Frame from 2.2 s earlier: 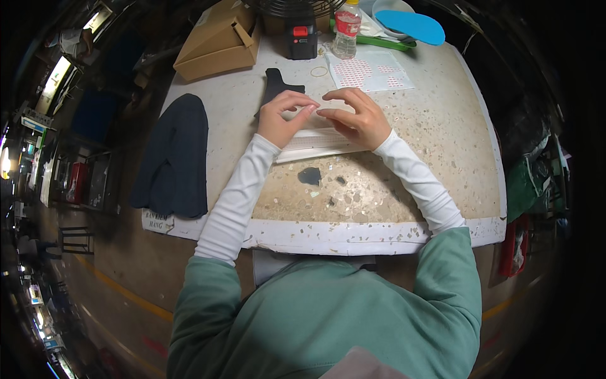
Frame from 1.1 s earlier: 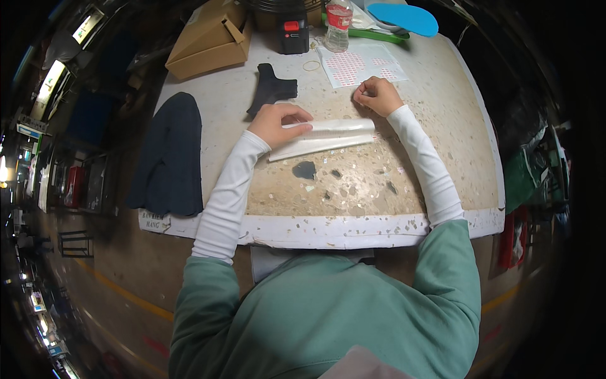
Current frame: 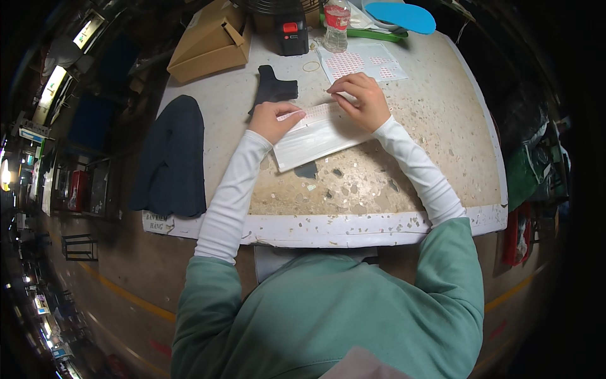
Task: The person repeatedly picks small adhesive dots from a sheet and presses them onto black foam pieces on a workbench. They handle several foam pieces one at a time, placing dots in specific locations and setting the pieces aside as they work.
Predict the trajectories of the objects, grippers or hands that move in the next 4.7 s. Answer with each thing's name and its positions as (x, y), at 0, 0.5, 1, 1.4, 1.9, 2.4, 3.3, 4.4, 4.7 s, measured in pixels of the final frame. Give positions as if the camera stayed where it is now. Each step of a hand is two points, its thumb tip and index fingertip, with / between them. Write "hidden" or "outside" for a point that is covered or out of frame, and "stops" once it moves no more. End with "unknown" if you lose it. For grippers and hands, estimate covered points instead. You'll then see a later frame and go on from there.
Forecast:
black T-shaped foam piece: (272, 88) (272, 88) (272, 88) (272, 88) (272, 88) (272, 88) (272, 88) (291, 95) (291, 94)
left hand: (302, 116)/(298, 113) (302, 115)/(302, 113) (305, 118)/(304, 116) (305, 119)/(304, 117) (308, 121)/(307, 119) (309, 123)/(309, 121) (313, 126)/(313, 123) (297, 104)/(292, 87) (297, 101)/(293, 87)
right hand: (336, 99)/(333, 92) (328, 107)/(328, 101) (328, 108)/(324, 98) (329, 110)/(321, 87) (328, 117)/(314, 89) (329, 115)/(324, 83) (327, 115)/(317, 83) (305, 91)/(304, 88) (308, 84)/(308, 84)

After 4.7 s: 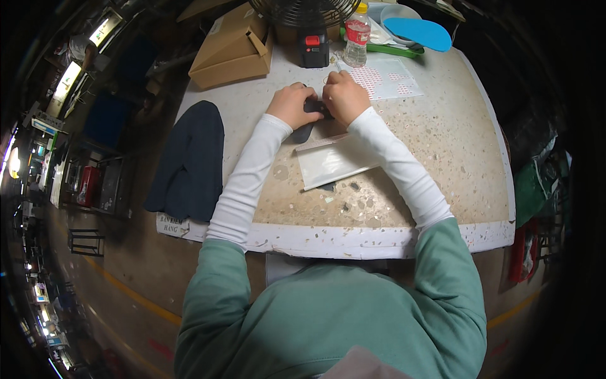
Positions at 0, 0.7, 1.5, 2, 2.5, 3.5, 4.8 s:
left hand: (317, 114)/(313, 100) (314, 109)/(311, 95) (315, 111)/(314, 96) (314, 112)/(315, 95) (312, 106)/(314, 92) (317, 114)/(315, 101) (317, 101)/(314, 88)
right hand: (328, 98)/(328, 97) (332, 95)/(329, 80) (327, 103)/(324, 89) (328, 106)/(316, 74) (326, 105)/(320, 77) (332, 104)/(309, 66) (323, 92)/(318, 87)

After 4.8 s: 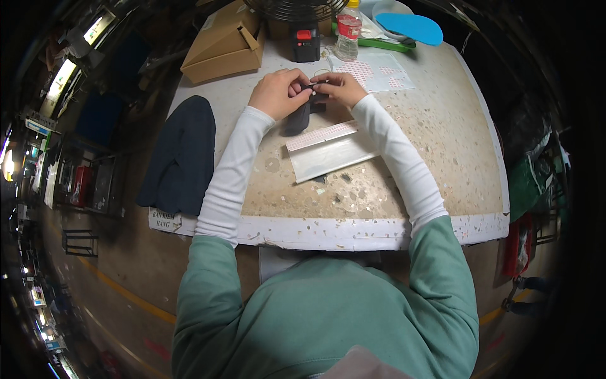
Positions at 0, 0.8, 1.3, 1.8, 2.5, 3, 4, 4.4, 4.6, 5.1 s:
white sticker sheet with red-printed dots: (331, 150) (345, 159) (342, 148) (334, 139) (322, 132) (319, 144) (318, 144) (318, 148) (324, 146) (325, 142)
black T-shaped foam piece: (305, 97) (363, 85) (360, 83) (359, 84) (367, 83) stops
left hand: (308, 94)/(305, 82) (320, 165)/(324, 139) (311, 146)/(311, 138) (302, 128)/(300, 125) (302, 122)/(302, 118) (307, 129)/(306, 127) (304, 131)/(304, 129) (302, 129)/(304, 126) (307, 131)/(307, 128) (300, 124)/(303, 122)
right hand: (314, 86)/(310, 81) (374, 101)/(372, 79) (362, 95)/(369, 78) (362, 85)/(371, 79) (319, 113)/(317, 106) (313, 124)/(312, 116) (312, 126)/(305, 112) (312, 129)/(298, 111) (314, 125)/(301, 95) (318, 120)/(298, 97)

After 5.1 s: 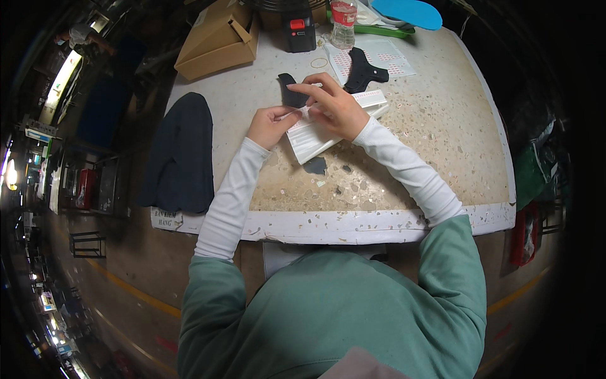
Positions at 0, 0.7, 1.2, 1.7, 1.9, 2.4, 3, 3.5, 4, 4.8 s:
left hand: (298, 115)/(301, 113) (293, 108)/(297, 105) (296, 107)/(302, 107) (290, 105)/(295, 110) (283, 80)/(287, 82) (294, 88)/(297, 85) (305, 85)/(305, 79) (300, 92)/(298, 79) (303, 103)/(298, 86) (303, 99)/(297, 86)
right hand: (316, 110)/(293, 88) (315, 100)/(308, 83) (308, 102)/(307, 97) (309, 95)/(310, 90) (312, 74)/(314, 71) (312, 93)/(312, 90) (307, 74)/(313, 70) (313, 92)/(314, 89) (322, 79)/(320, 70) (322, 79)/(316, 60)

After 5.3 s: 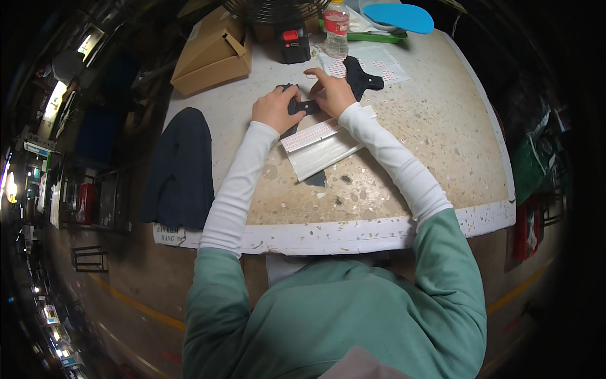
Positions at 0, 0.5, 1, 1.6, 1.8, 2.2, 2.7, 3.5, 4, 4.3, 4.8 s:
black T-shaped foam piece: (360, 79) (360, 79) (360, 79) (360, 79) (360, 79) (360, 79) (360, 79) (331, 72) (275, 96) (282, 95) (251, 88)
black T-shaped foam piece: (296, 108) (297, 107) (299, 107) (299, 108) (297, 98) (294, 109) (359, 76) (331, 64) (277, 90) (283, 92) (253, 86)
left hand: (298, 109)/(295, 98) (303, 116)/(297, 102) (297, 108)/(299, 97) (300, 114)/(299, 102) (303, 114)/(301, 99) (284, 89)/(278, 81) (261, 92)/(262, 90) (274, 84)/(280, 81) (286, 101)/(266, 83) (295, 110)/(271, 86) (262, 92)/(242, 86)
right hand: (316, 96)/(306, 73) (312, 105)/(289, 67) (317, 97)/(302, 60) (312, 86)/(310, 80) (312, 87)/(312, 84) (304, 96)/(307, 96) (367, 65)/(371, 69) (340, 57)/(347, 52) (294, 105)/(292, 76) (284, 113)/(289, 76) (337, 112)/(328, 93)

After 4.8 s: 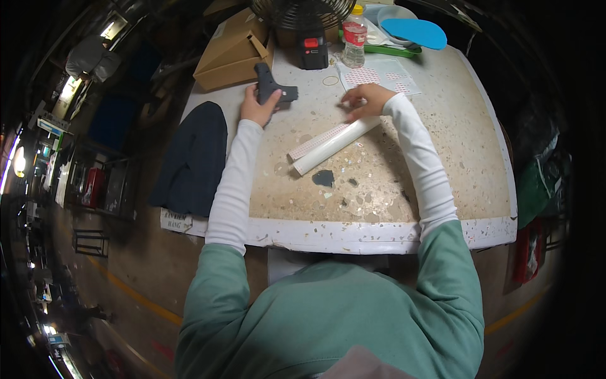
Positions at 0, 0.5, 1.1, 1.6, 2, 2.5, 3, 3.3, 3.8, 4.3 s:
white sticker sheet with red-printed dots: (334, 143) (362, 74) (365, 72) (365, 74) (356, 83) (372, 84) stops
black T-shaped foam piece: (270, 89) (258, 100) stops
black T-shaped foam piece: (272, 87) (260, 98) stops
stack of rounded black foam pieces: (187, 183) (187, 183) (187, 183) (185, 182) (155, 131) (314, 107) stops
left hand: (280, 94)/(262, 87) (265, 95)/(244, 90) (155, 223)/(164, 215) (171, 190)/(183, 193) (144, 150)/(149, 135) (314, 120)/(299, 97) (320, 125)/(296, 94) (321, 129)/(296, 94) (322, 123)/(300, 97) (303, 109)/(293, 98)
right hand: (349, 119)/(343, 100) (403, 71)/(402, 67) (409, 72)/(410, 60) (409, 75)/(404, 63) (377, 65)/(372, 56) (321, 107)/(319, 80) (317, 119)/(317, 83) (320, 125)/(321, 85) (315, 127)/(317, 85) (322, 104)/(324, 95)

